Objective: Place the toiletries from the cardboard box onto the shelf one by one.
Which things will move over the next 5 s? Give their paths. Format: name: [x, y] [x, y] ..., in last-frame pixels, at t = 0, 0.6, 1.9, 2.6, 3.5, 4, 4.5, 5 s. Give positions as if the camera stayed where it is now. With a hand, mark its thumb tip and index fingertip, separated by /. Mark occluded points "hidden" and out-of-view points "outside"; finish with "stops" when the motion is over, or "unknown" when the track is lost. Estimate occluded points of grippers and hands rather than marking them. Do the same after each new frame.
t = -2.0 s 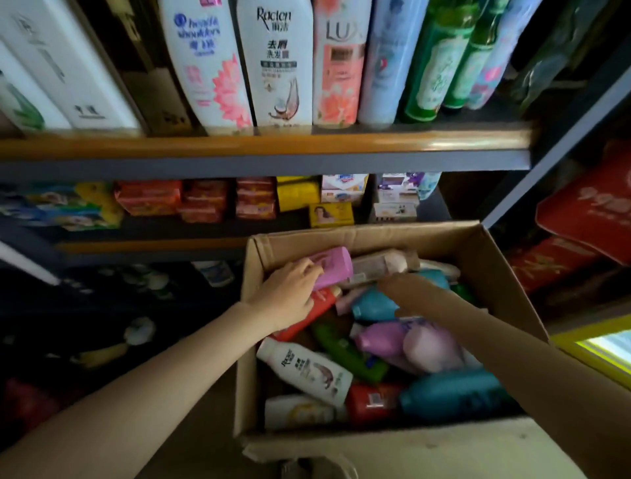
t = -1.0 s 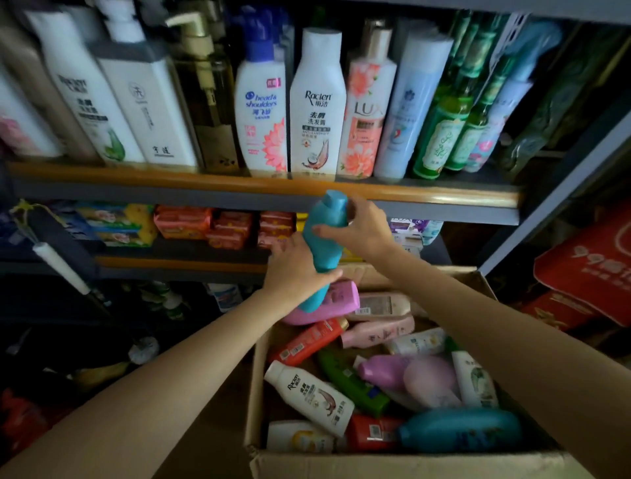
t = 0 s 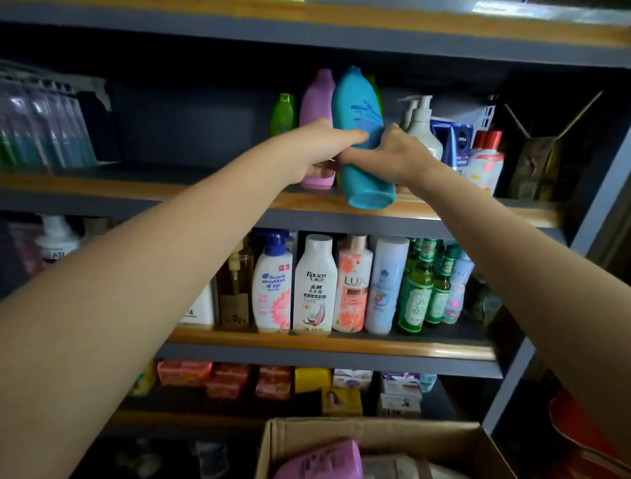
teal Rejoice shampoo bottle: [361, 138] [354, 127] [363, 135] hidden hidden [364, 132] stops
pale pink bottle with black lettering: outside outside outside outside [358, 409] [279, 238] [233, 111] [238, 131]
left hand: [364, 130]/[353, 138] [350, 131]/[350, 132] [351, 169]/[340, 138] [368, 418]/[379, 395] [362, 453]/[354, 421] [257, 179]/[266, 175] [240, 120]/[238, 130] [244, 152]/[238, 143]
right hand: [333, 152]/[371, 141] [325, 143]/[368, 133] [369, 161]/[383, 147] [394, 426]/[390, 421] [368, 379]/[372, 378] [286, 288]/[279, 253] [225, 135]/[237, 133] [237, 163]/[245, 155]

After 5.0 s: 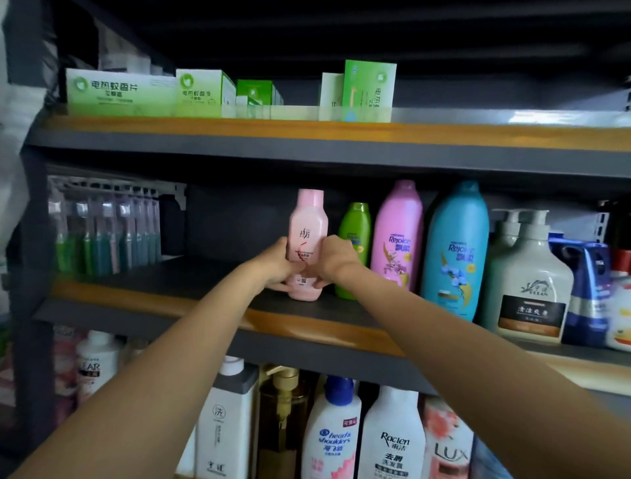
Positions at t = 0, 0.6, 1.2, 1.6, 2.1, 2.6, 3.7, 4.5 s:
lime green shampoo bottle: [355, 242] [355, 242] [355, 242] [350, 257] [350, 258] [348, 260] [339, 258] hidden
left hand: [309, 263]/[302, 251] [314, 272]/[308, 268] [291, 271]/[283, 242] [305, 247]/[313, 223] [307, 245]/[317, 223] [311, 253]/[319, 228] [311, 253]/[318, 228] outside
right hand: [300, 274]/[309, 265] [319, 261]/[322, 259] [314, 261]/[317, 256] [363, 223]/[349, 200] [338, 212]/[349, 185] [345, 219]/[349, 198] [336, 220]/[342, 192] outside

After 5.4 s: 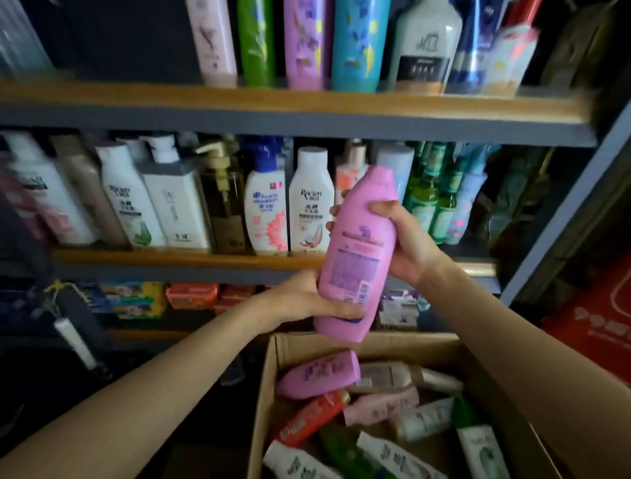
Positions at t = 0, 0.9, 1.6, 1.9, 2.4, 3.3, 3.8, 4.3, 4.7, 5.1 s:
bright pink Rejoice shampoo bottle: [357, 254] [318, 0] [291, 8] [299, 16] [312, 16] stops
lime green shampoo bottle: [350, 456] hidden hidden hidden hidden [352, 453] [352, 369] [231, 78] outside [220, 12]
left hand: [358, 319]/[360, 288] [331, 38]/[330, 48] [287, 43]/[296, 39] [292, 62]/[291, 48] [293, 14]/[296, 1] [308, 433]/[315, 423] [324, 367]/[329, 359] [238, 70]/[248, 59] outside [216, 22]/[219, 9]
right hand: [356, 213]/[341, 209] outside [282, 24]/[303, 0] [305, 31]/[324, 21] [312, 21]/[320, 37] [352, 478]/[355, 441] [339, 370]/[335, 371] [241, 129]/[234, 105] [176, 17]/outside [212, 37]/[232, 26]

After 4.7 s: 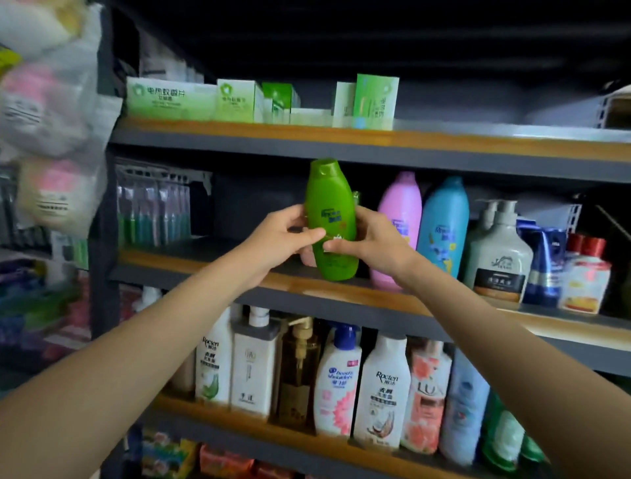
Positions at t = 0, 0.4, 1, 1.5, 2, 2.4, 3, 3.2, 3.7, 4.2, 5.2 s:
lime green shampoo bottle: [331, 219] [339, 235] [349, 231] [347, 270] stops
dark green shampoo bottle: outside outside outside outside outside outside outside outside [346, 455] [335, 212] [339, 240]
left hand: [323, 230]/[329, 211] [331, 236]/[334, 226] [347, 253]/[347, 238] [394, 332]/[400, 320] outside outside outside outside [367, 476]/[366, 445] [344, 234]/[334, 196] [409, 447]/[420, 428]
right hand: [317, 248]/[326, 222] [327, 247]/[342, 239] [359, 249]/[363, 240] [418, 325]/[405, 325] outside outside outside outside [364, 413]/[356, 399] [332, 244]/[344, 218] [434, 458]/[425, 458]

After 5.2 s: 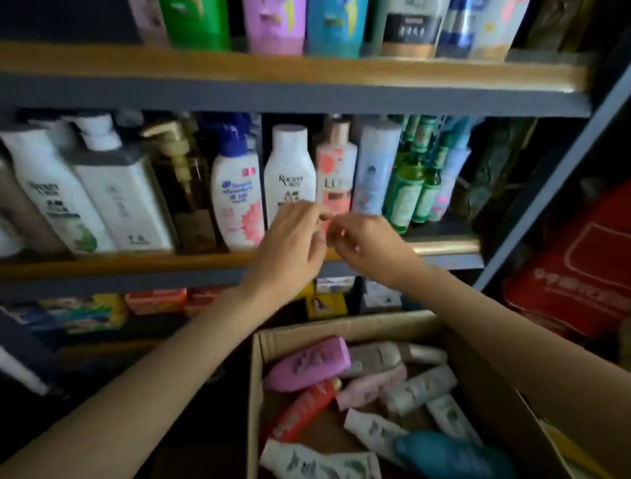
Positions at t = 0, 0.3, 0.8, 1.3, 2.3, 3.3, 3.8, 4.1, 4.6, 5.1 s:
teal Rejoice shampoo bottle: [452, 457] [452, 457] [454, 469] [401, 361] outside outside outside outside outside outside
left hand: [314, 236]/[325, 218] [322, 377]/[334, 353] [332, 400]/[338, 380] [348, 398]/[350, 356] [295, 65]/outside outside outside outside [327, 15]/outside [333, 39]/outside
right hand: [340, 240]/[332, 243] [405, 418]/[397, 399] [389, 446]/[384, 423] [345, 285]/[320, 271] outside outside outside outside outside [343, 2]/outside

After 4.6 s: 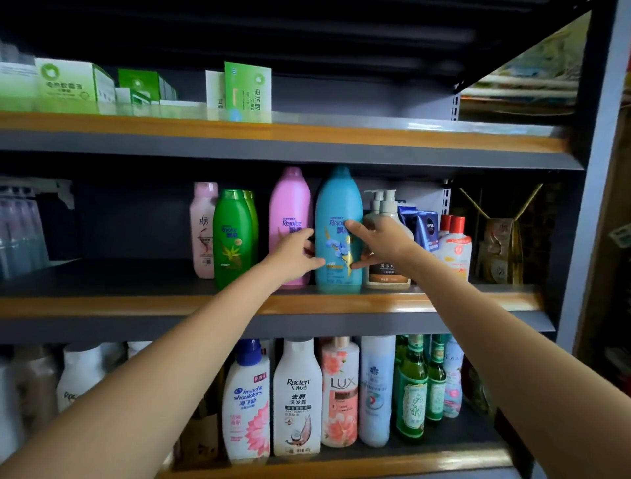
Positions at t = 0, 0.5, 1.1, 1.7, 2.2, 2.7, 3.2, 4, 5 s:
white Racien coconut shampoo bottle: outside outside outside outside outside outside [168, 320] [142, 236] hidden
left hand: [324, 263]/[316, 236] [330, 274]/[313, 233] [344, 331]/[353, 315] outside outside outside [164, 358]/[171, 325] [136, 265]/[139, 239] outside
right hand: [344, 223]/[350, 231] [335, 257]/[348, 231] [380, 305]/[379, 299] outside outside outside [156, 363]/[201, 330] [147, 261]/[170, 238] outside

